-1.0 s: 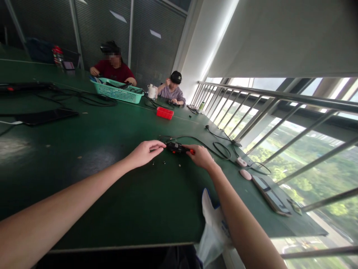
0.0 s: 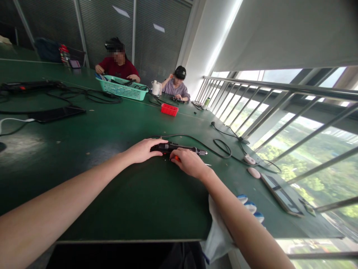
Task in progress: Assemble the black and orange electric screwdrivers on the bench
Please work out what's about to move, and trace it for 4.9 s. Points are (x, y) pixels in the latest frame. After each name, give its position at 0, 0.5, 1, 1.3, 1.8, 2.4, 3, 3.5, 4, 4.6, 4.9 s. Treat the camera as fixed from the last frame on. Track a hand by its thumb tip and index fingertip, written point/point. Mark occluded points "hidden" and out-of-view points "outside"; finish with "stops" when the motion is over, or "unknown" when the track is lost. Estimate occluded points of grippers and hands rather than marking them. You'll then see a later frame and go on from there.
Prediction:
orange-handled manual screwdriver: (177, 158) (181, 151) (178, 150) (176, 155) (185, 146) (183, 147) (174, 158) (179, 152) (190, 145) (181, 144) (182, 144)
left hand: (163, 154)/(168, 142) (165, 154)/(166, 144) (166, 153)/(166, 144) (165, 149)/(165, 141) (165, 153)/(167, 143) (168, 154)/(171, 143) (166, 155)/(168, 143) (168, 149)/(171, 147) (162, 148)/(162, 147) stops
right hand: (173, 160)/(172, 159) (177, 151)/(177, 149) (173, 149)/(171, 147) (168, 157)/(169, 154) (179, 146)/(177, 144) (178, 146)/(175, 144) (171, 158)/(171, 158) (172, 150)/(173, 150) (181, 147)/(186, 139) (177, 145)/(181, 140) (177, 145)/(180, 140)

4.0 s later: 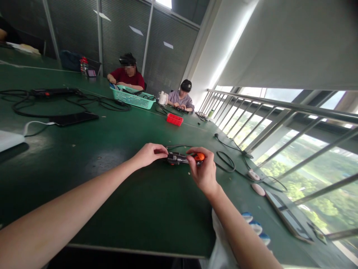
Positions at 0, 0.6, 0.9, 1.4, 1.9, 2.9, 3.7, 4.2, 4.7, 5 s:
black and orange corded electric screwdriver: (182, 159) (180, 160) (180, 160) (178, 160) (176, 160) (180, 158) (180, 159) (175, 158) (174, 158) (178, 159)
orange-handled manual screwdriver: (197, 157) (188, 155) (189, 155) (189, 155) (185, 156) (198, 152) (197, 153) (186, 156) (185, 156) (193, 156)
right hand: (188, 158)/(193, 151) (185, 156)/(188, 151) (185, 156)/(188, 151) (183, 156)/(187, 151) (180, 158)/(184, 152) (192, 153)/(199, 145) (192, 153)/(198, 147) (180, 158)/(185, 151) (180, 158)/(182, 152) (187, 155)/(192, 151)

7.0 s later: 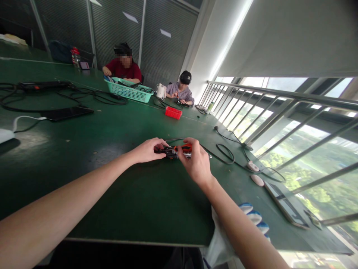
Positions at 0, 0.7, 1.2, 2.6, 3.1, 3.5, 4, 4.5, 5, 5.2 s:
orange-handled manual screwdriver: (186, 149) (184, 149) (185, 149) (199, 143) (195, 143) (186, 149) (184, 150) (182, 150) (200, 149) (195, 150)
right hand: (180, 148)/(184, 143) (179, 150)/(181, 147) (180, 150)/(182, 144) (193, 143)/(198, 138) (191, 145)/(196, 138) (180, 149)/(184, 145) (178, 150)/(181, 145) (177, 151)/(179, 147) (194, 147)/(197, 145) (190, 148)/(193, 147)

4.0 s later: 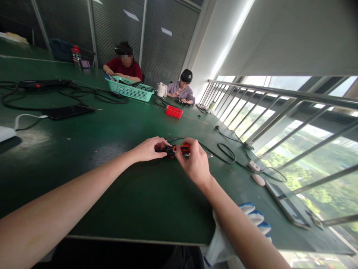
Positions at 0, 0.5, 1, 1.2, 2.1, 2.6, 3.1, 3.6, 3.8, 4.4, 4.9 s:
orange-handled manual screwdriver: (185, 149) (183, 149) (201, 148) (196, 149) (198, 143) (189, 145) (186, 147) (200, 144) (196, 144) (197, 145) (198, 143)
right hand: (179, 149)/(182, 144) (178, 150)/(180, 146) (195, 146)/(198, 144) (191, 147)/(194, 146) (191, 143)/(198, 136) (182, 146)/(189, 141) (178, 149)/(182, 141) (194, 145)/(200, 141) (191, 146)/(195, 141) (189, 146)/(195, 140) (193, 142)/(199, 138)

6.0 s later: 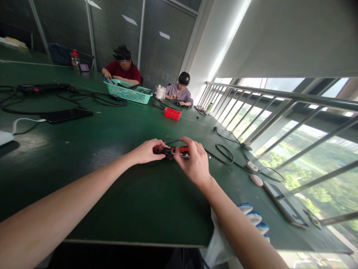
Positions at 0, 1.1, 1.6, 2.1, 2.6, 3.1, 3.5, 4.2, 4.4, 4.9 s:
orange-handled manual screwdriver: (183, 150) (198, 144) (195, 143) (188, 148) (183, 147) (195, 147) (195, 148) (196, 143) (194, 143) (186, 155)
right hand: (178, 150)/(180, 143) (192, 144)/(197, 139) (189, 144)/(194, 139) (182, 149)/(187, 145) (177, 152)/(182, 142) (190, 148)/(193, 144) (189, 147)/(192, 145) (191, 143)/(197, 139) (189, 147)/(194, 140) (181, 160)/(179, 147)

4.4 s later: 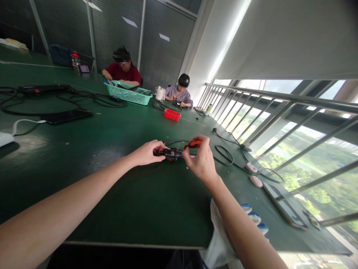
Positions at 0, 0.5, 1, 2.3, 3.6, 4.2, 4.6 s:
black and orange corded electric screwdriver: (177, 154) (179, 155) (217, 156) (201, 160) (205, 159) (220, 160) (220, 160)
orange-handled manual screwdriver: (194, 144) (186, 156) (222, 153) (206, 154) (208, 156) (224, 156) (224, 156)
left hand: (166, 159)/(166, 151) (171, 158)/(173, 149) (168, 153)/(167, 149) (175, 165)/(179, 160) (168, 161)/(170, 155) stops
right hand: (189, 148)/(194, 141) (181, 161)/(178, 149) (214, 158)/(220, 157) (200, 157)/(204, 153) (199, 162)/(206, 159) (218, 159)/(220, 153) (220, 161)/(222, 157)

